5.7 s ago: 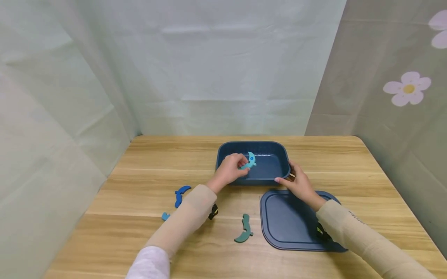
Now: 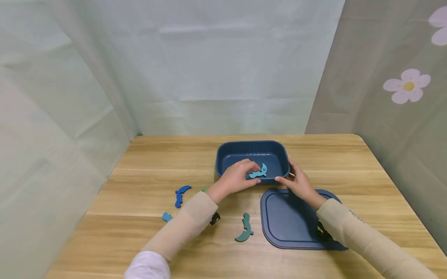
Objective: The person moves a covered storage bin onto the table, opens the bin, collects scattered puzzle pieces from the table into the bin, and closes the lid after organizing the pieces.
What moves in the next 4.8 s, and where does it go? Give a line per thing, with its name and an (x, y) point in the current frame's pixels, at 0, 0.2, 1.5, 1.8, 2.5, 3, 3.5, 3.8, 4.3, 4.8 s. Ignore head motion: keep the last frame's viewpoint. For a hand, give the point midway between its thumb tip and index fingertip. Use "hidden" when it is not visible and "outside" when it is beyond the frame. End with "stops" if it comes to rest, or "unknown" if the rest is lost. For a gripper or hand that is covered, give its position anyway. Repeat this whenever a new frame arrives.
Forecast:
dark green puzzle piece: (247, 229) (247, 229) (247, 229) (247, 229) (247, 229) (248, 230) (248, 230) (249, 228) (249, 225) (250, 218)
left hand: (253, 177) (253, 182) (244, 222) (244, 227) (243, 232) (241, 233) (242, 230) (241, 227) (240, 225) (242, 219)

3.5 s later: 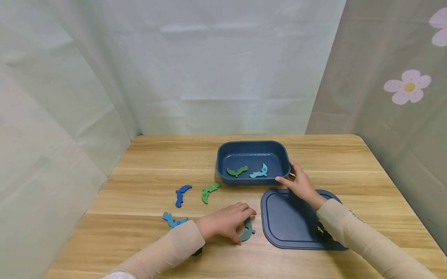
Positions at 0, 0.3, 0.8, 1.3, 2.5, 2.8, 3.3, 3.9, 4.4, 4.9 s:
dark green puzzle piece: (249, 229) (249, 227) (249, 225) (251, 218) (258, 198) (257, 193) (256, 183) (253, 175) (253, 168) (252, 163)
left hand: (242, 230) (241, 227) (241, 224) (243, 219) (248, 201) (249, 197) (248, 187) (246, 179) (246, 173) (246, 166)

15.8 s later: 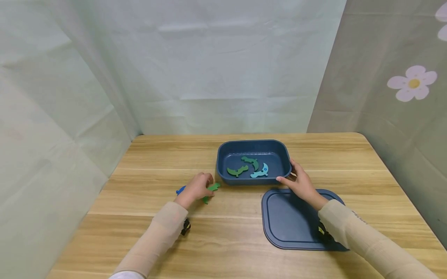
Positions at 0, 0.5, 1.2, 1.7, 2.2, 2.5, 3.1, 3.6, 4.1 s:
bright green puzzle piece: (210, 190) (210, 190) (211, 190) (211, 190) (209, 190) (208, 187) (207, 177) (206, 170) (210, 165)
left hand: (206, 189) (206, 190) (206, 190) (205, 190) (202, 190) (201, 188) (201, 177) (200, 171) (203, 165)

